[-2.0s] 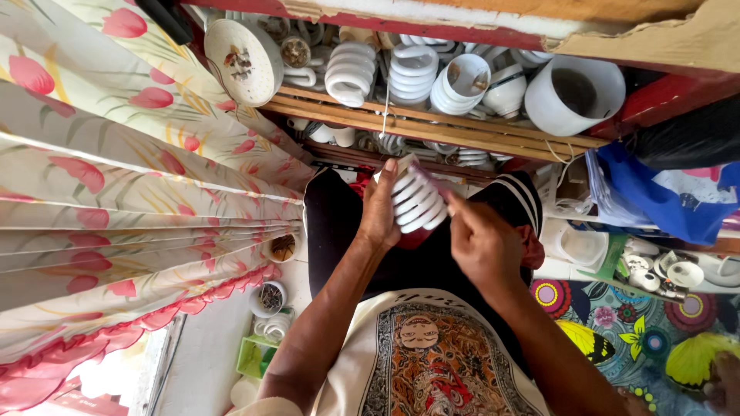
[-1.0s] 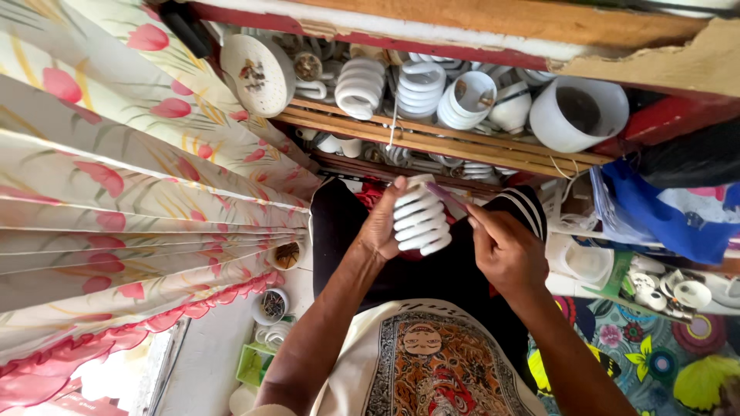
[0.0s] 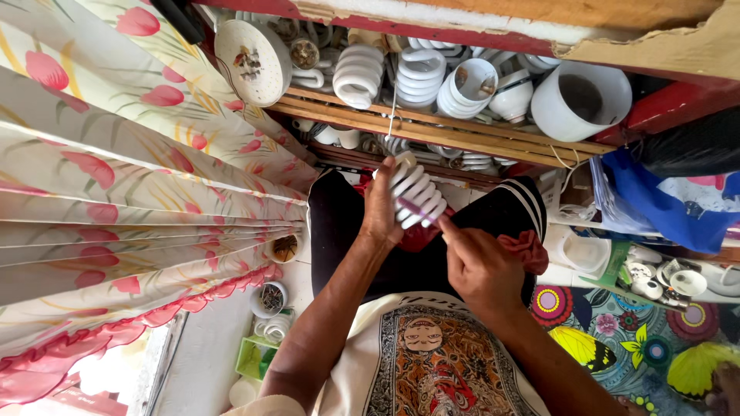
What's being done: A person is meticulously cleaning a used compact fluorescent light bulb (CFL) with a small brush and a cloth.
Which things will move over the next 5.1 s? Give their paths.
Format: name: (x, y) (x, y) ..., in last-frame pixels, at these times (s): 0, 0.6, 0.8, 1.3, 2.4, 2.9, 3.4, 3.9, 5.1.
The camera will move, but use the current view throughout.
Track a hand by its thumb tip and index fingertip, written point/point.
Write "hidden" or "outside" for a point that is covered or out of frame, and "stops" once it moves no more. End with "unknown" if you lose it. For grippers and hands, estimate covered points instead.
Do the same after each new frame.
white spiral CFL bulb: (414, 193) (414, 188) (415, 185) (413, 182) (405, 182) (409, 185) (420, 195) (424, 205) (424, 218)
small purple toothbrush: (421, 214) (441, 192) (431, 204) (450, 196) (447, 192) (438, 200) (435, 195) (430, 187) (457, 189)
left hand: (394, 152)/(402, 166) (405, 153)/(404, 159) (401, 150)/(399, 156) (397, 147)/(396, 156) (388, 151)/(394, 154) (395, 153)/(405, 158) (411, 153)/(416, 160) (408, 153)/(423, 169) (414, 173)/(435, 184)
right hand: (455, 235)/(439, 216) (463, 219)/(453, 204) (460, 228)/(448, 212) (472, 224)/(460, 206) (473, 220)/(461, 203) (464, 224)/(455, 207) (460, 222)/(445, 205) (461, 204)/(446, 190) (484, 190)/(470, 185)

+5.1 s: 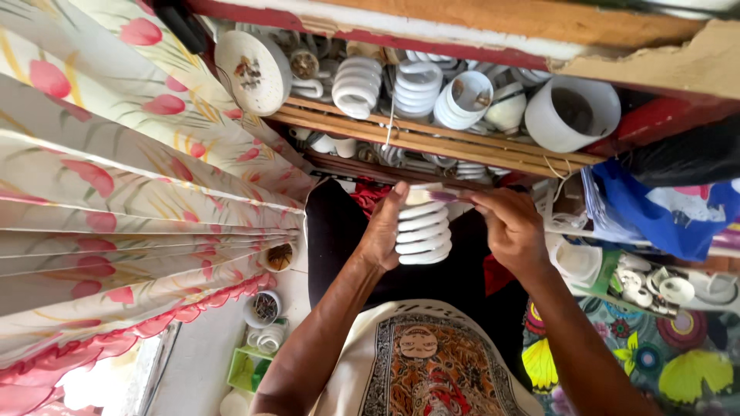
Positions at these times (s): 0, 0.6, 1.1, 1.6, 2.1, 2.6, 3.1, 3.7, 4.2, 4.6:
small purple toothbrush: (454, 198) (460, 198) (438, 205) (460, 204) (454, 200) (454, 198) (453, 201) (439, 201) (448, 198) (431, 196)
left hand: (413, 182)/(433, 193) (419, 173)/(436, 203) (413, 180)/(423, 213) (415, 187)/(416, 215) (412, 183)/(399, 214) (400, 186)/(407, 214) (400, 186)/(409, 211) (402, 187)/(397, 218) (412, 193)/(438, 195) (414, 193)/(431, 182)
right hand: (481, 199)/(468, 194) (480, 204)/(470, 194) (467, 209)/(455, 203) (480, 211)/(472, 202) (479, 215)/(467, 206) (474, 210)/(468, 201) (469, 211)/(463, 202) (459, 211)/(452, 201) (463, 213)/(457, 204) (457, 206)/(451, 197)

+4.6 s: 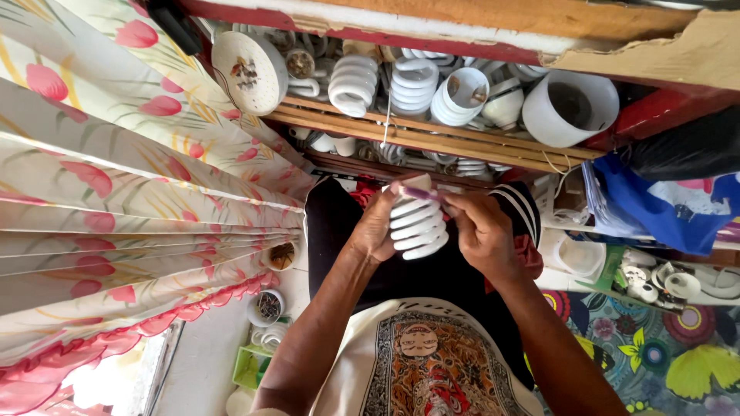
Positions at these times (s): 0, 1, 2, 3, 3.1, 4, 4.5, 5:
white spiral CFL bulb: (416, 220) (416, 227) (410, 228) (420, 238) (427, 243) (412, 231) stops
small purple toothbrush: (427, 196) (444, 202) (454, 201) (449, 193) (437, 198) (453, 197) (435, 200) (428, 202)
left hand: (408, 194)/(426, 182) (406, 185)/(431, 191) (407, 191)/(429, 193) (412, 200)/(431, 198) (416, 210)/(429, 208) (408, 196)/(427, 203) (409, 188)/(415, 213) (402, 179)/(406, 201)
right hand: (452, 206)/(446, 196) (471, 207)/(464, 201) (478, 198)/(470, 196) (474, 198)/(469, 193) (461, 198)/(453, 195) (467, 201)/(462, 196) (455, 202)/(451, 197) (447, 208)/(444, 203)

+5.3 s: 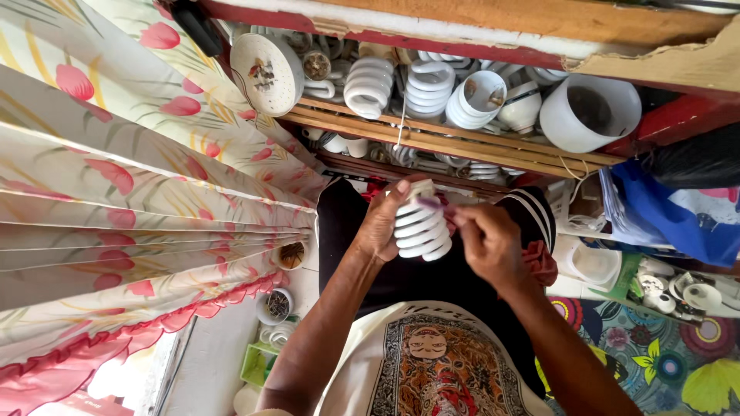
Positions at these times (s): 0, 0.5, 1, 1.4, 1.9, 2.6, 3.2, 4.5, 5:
small purple toothbrush: (438, 206) (454, 199) (450, 198) (450, 201) (446, 200) (456, 204) (459, 205) (438, 206) (450, 203)
left hand: (414, 180)/(428, 172) (408, 182)/(427, 185) (403, 185)/(413, 200) (410, 184)/(429, 199) (411, 182)/(414, 210) (406, 187)/(421, 213) (417, 194)/(436, 209) (406, 189)/(435, 195) (410, 197)/(440, 198)

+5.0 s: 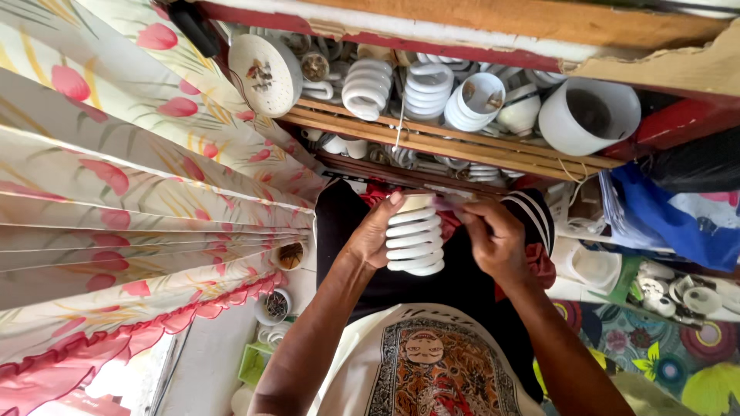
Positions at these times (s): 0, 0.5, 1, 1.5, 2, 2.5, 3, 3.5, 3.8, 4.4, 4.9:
white spiral CFL bulb: (414, 236) (412, 237) (412, 241) (413, 234) (409, 213) (407, 206) (409, 200) (400, 193) (397, 187) (389, 183) (382, 181)
small purple toothbrush: (447, 206) (453, 202) (442, 216) (453, 214) (440, 203) (436, 194) (438, 192) (427, 205) (411, 218) (432, 197) (433, 216)
left hand: (406, 200)/(437, 201) (403, 196)/(426, 202) (396, 192)/(382, 226) (400, 186)/(405, 213) (395, 178)/(405, 171) (396, 171)/(392, 164) (394, 166)/(393, 163) (383, 155)/(381, 158) (377, 148)/(379, 156) (368, 130)/(373, 161) (347, 136)/(375, 150)
right hand: (461, 212)/(458, 207) (471, 207)/(465, 201) (456, 219)/(454, 211) (468, 220)/(464, 215) (454, 221)/(451, 214) (455, 211)/(451, 202) (458, 210)/(451, 204) (444, 226)/(439, 226) (432, 234)/(429, 223) (449, 218)/(447, 212) (452, 230)/(449, 218)

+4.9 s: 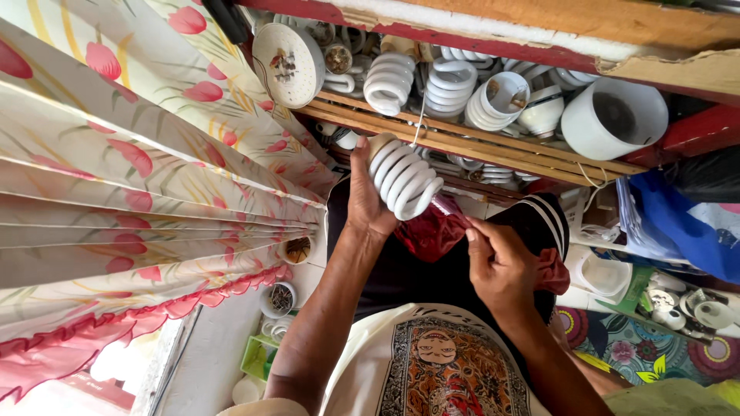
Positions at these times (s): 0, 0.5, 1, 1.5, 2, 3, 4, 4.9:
white spiral CFL bulb: (402, 177) (409, 182) (397, 184) (409, 198) (411, 204) (423, 219) (427, 215) (418, 209)
small purple toothbrush: (452, 215) (444, 207) (469, 189) (435, 186) (442, 185) (431, 225) (455, 226) (445, 233)
left hand: (370, 130)/(397, 145) (372, 142)/(401, 145) (359, 125)/(376, 164) (392, 152)/(412, 157) (403, 166)/(412, 187) (431, 190)/(432, 172) (440, 188)/(437, 169) (420, 180)/(419, 167)
right hand: (470, 230)/(468, 217) (445, 230)/(441, 208) (491, 217)/(486, 203) (458, 211)/(449, 200) (466, 206)/(456, 195) (454, 221)/(455, 220) (476, 220)/(475, 224) (466, 224)/(470, 223)

